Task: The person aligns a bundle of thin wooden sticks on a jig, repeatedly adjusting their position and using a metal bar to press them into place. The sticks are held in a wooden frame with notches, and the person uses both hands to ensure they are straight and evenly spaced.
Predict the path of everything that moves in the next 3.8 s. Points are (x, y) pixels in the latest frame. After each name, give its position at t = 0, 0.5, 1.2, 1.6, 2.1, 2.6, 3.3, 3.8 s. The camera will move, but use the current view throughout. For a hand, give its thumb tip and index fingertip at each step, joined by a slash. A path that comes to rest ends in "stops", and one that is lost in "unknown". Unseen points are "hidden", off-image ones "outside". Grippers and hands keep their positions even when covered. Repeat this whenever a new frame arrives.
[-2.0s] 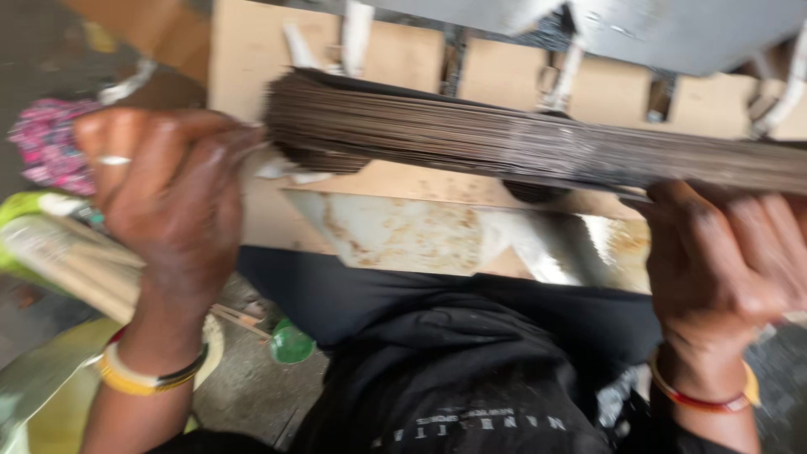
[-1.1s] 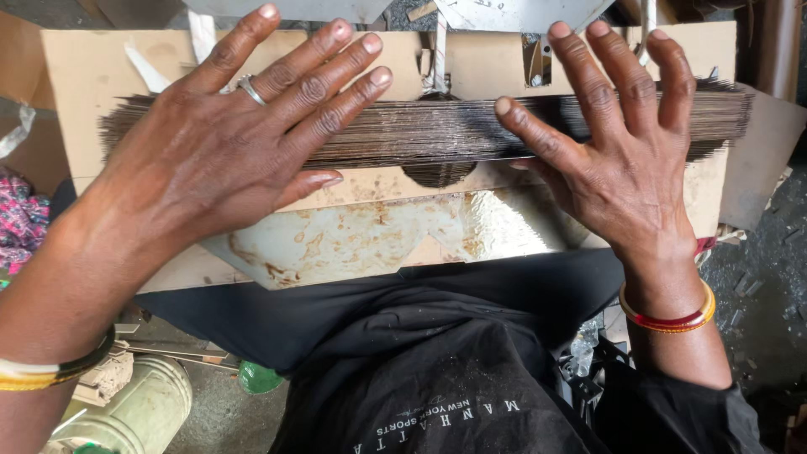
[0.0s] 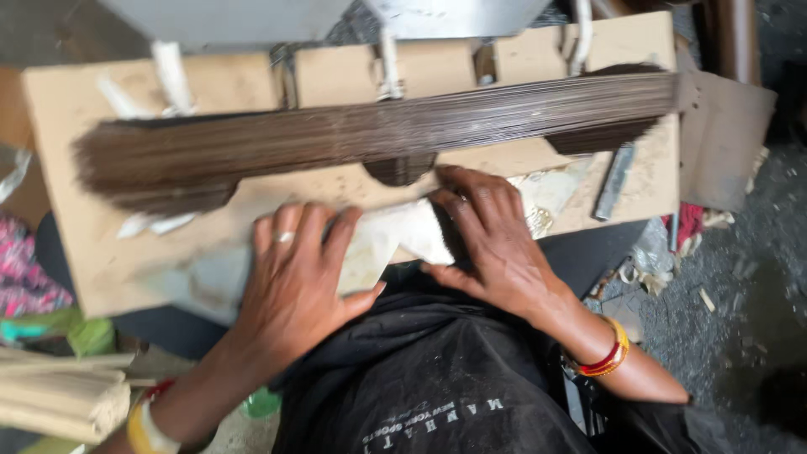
rust-stained notched steel plate: (385, 240) (428, 243) (467, 217) (419, 180) (415, 180) (418, 171) hidden hidden
left hand: (373, 288)/(348, 207) (313, 285)/(331, 245) (418, 240)/(452, 201) (418, 150)/(410, 144) (396, 151)/(388, 173) (394, 153)/(386, 166) (399, 160)/(427, 53) (375, 158)/(403, 66)
right hand: (422, 268)/(437, 191) (583, 202)/(571, 198) (711, 120)/(709, 120) (666, 135)/(677, 115) (665, 138)/(665, 117) (662, 136)/(665, 114) (580, 152)/(525, 115) (560, 120)/(487, 150)

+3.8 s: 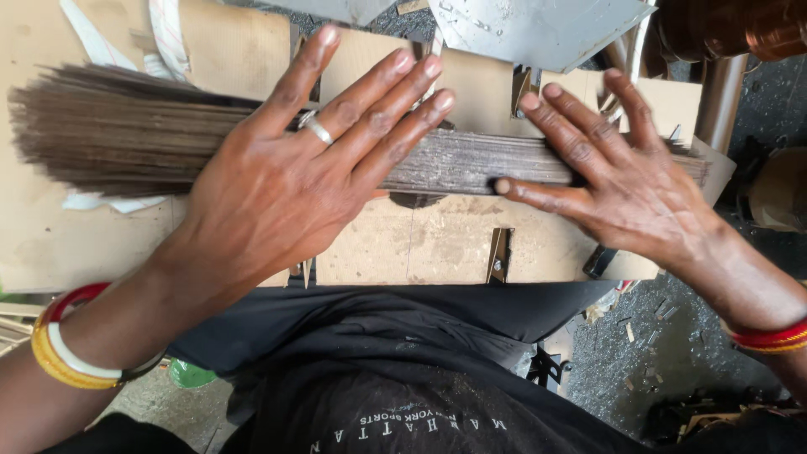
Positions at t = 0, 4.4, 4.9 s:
bunch of notched steel plates: hidden (564, 197) (600, 130)
right hand: (567, 171)/(495, 188) (554, 221)/(561, 226) (581, 218)/(585, 219)

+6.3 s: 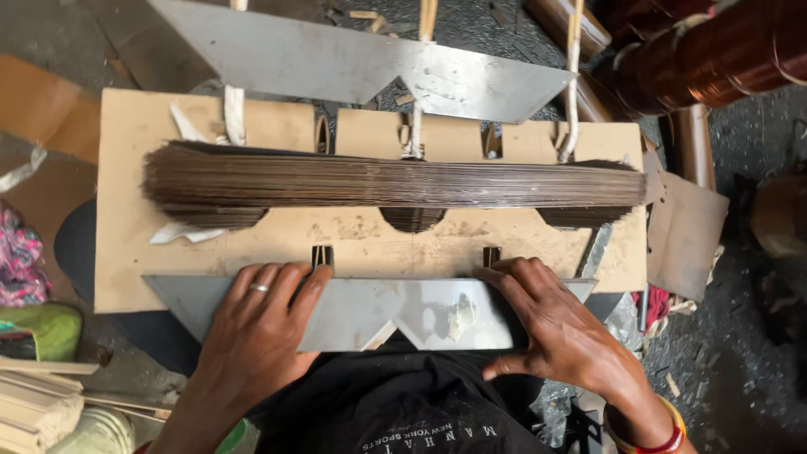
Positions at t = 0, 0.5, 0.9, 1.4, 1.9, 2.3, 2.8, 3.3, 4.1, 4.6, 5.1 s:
grey notched steel plate: (385, 63) (385, 63) (385, 63) (385, 63) (385, 63) (385, 63) (385, 63) (385, 63) (385, 63) (385, 63) (437, 60)
bunch of notched steel plates: (391, 310) (394, 286) (392, 285) (393, 285) (396, 279) (385, 283) (374, 278) (370, 273) (364, 273) (370, 268) (387, 289)
thin bunch of notched steel plates: hidden hidden hidden hidden hidden hidden hidden (377, 249) (359, 73) (351, 124) (351, 124)
left hand: (317, 346)/(321, 270) (338, 329)/(339, 251) (342, 329)/(334, 253) (334, 319)/(327, 258) (329, 287)/(329, 280) (339, 305)/(336, 293) (343, 300)/(341, 285) (343, 286)/(346, 269) (333, 275)/(332, 275) (326, 269)/(331, 270) (348, 284)/(331, 274)
right hand: (488, 370)/(481, 269) (505, 336)/(490, 252) (497, 333)/(491, 252) (500, 306)/(521, 243) (499, 279)/(499, 259) (480, 289)/(480, 254) (442, 292)/(401, 242) (446, 263)/(405, 224) (445, 107)/(444, 89) (414, 61)/(430, 26) (549, 69)/(537, 60)

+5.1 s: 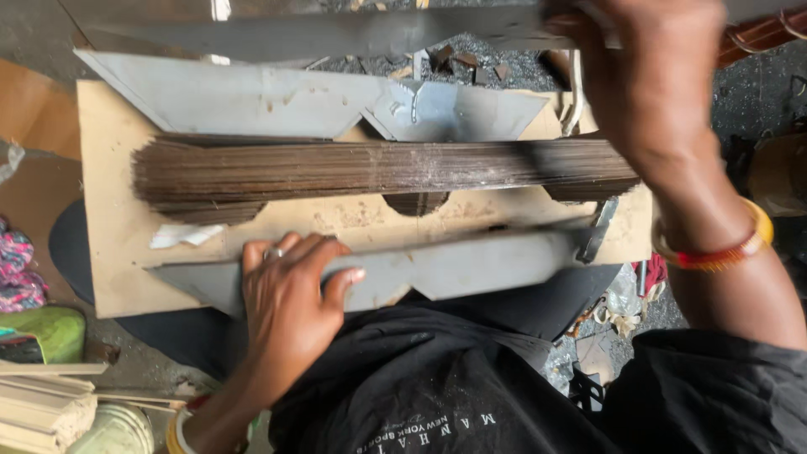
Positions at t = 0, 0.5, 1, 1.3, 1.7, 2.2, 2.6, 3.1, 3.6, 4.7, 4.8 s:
grey notched steel plate: (454, 28) (450, 265) (393, 258) (395, 261) (392, 259) (397, 257) (398, 258) (398, 259) (400, 259) (432, 276) (441, 273)
bunch of notched steel plates: (403, 271) (396, 249) (394, 265) (395, 267) (394, 264) (400, 262) (400, 263) (401, 264) (400, 265) (406, 251) (406, 251)
left hand: (361, 268)/(343, 259) (304, 313)/(270, 311) (365, 315)/(344, 239) (347, 310)/(345, 236) (390, 313)/(357, 230) (386, 291)/(360, 232) (378, 268)/(363, 231) (396, 280)/(375, 232) (397, 281)/(372, 234) (400, 290)/(412, 262) (392, 287)/(404, 258)
right hand: (564, 32)/(552, 22) (555, 252)/(550, 240) (449, 288)/(448, 217) (461, 296)/(453, 221) (427, 294)/(434, 221) (429, 270)/(432, 218) (424, 282)/(428, 224) (417, 283)/(429, 219) (423, 287)/(432, 224) (469, 274)/(460, 255) (481, 267)/(471, 241)

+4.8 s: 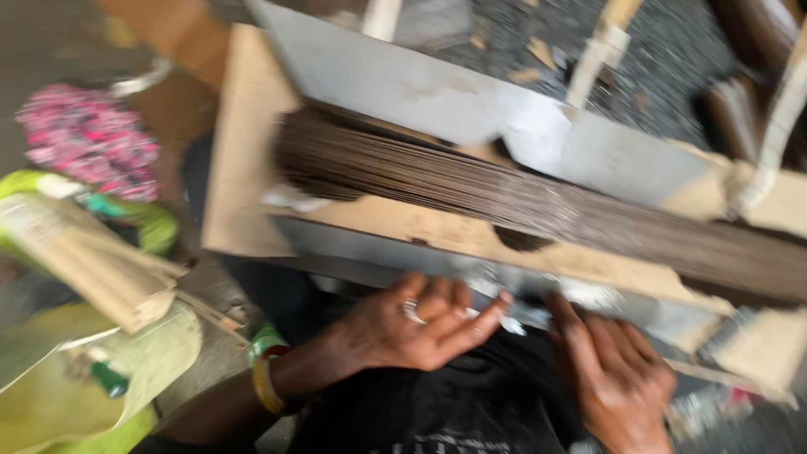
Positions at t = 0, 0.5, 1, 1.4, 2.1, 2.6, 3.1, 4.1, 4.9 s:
grey notched steel plate: (517, 318) (498, 246) (495, 238) (494, 239) (483, 225) (491, 234) (482, 228) (509, 240) (616, 258)
left hand: (464, 319)/(489, 295) (270, 176)/(265, 170) (271, 156)/(262, 153) (271, 134)/(265, 141) (296, 172)/(265, 163) (304, 171)/(276, 163) (301, 175)/(276, 165) (278, 199)/(261, 189) (622, 213)/(593, 196)
right hand: (562, 325)/(562, 297) (590, 292)/(596, 261) (567, 271)/(579, 247) (560, 261)/(573, 244) (575, 271)/(596, 266) (555, 271)/(568, 261) (542, 258)/(557, 251) (591, 263)/(613, 252) (609, 267)/(624, 249)

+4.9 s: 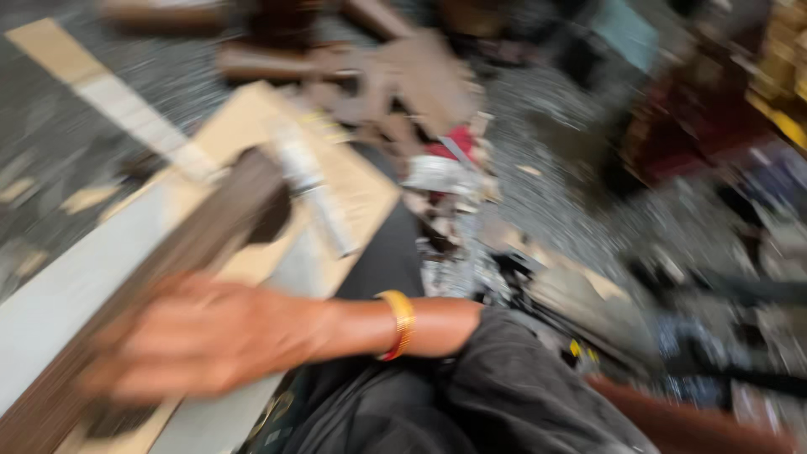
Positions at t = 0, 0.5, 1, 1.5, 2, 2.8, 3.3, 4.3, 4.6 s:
metal knife with dark handle: (313, 195) (311, 174) (325, 186) (481, 221) (289, 250) (321, 300) (212, 187) (244, 164) (244, 164)
grey notched steel plate: (189, 303) (191, 294) (193, 285) (144, 376) (115, 381) (102, 391) (100, 410) (122, 398) (125, 394)
right hand: (125, 362)/(75, 366) (329, 248)/(302, 228) (341, 231)/(337, 226) (495, 228)/(501, 196) (290, 249)/(301, 229) (337, 274)/(340, 269) (201, 201)/(192, 182) (257, 237)/(281, 248) (262, 227)/(283, 233)

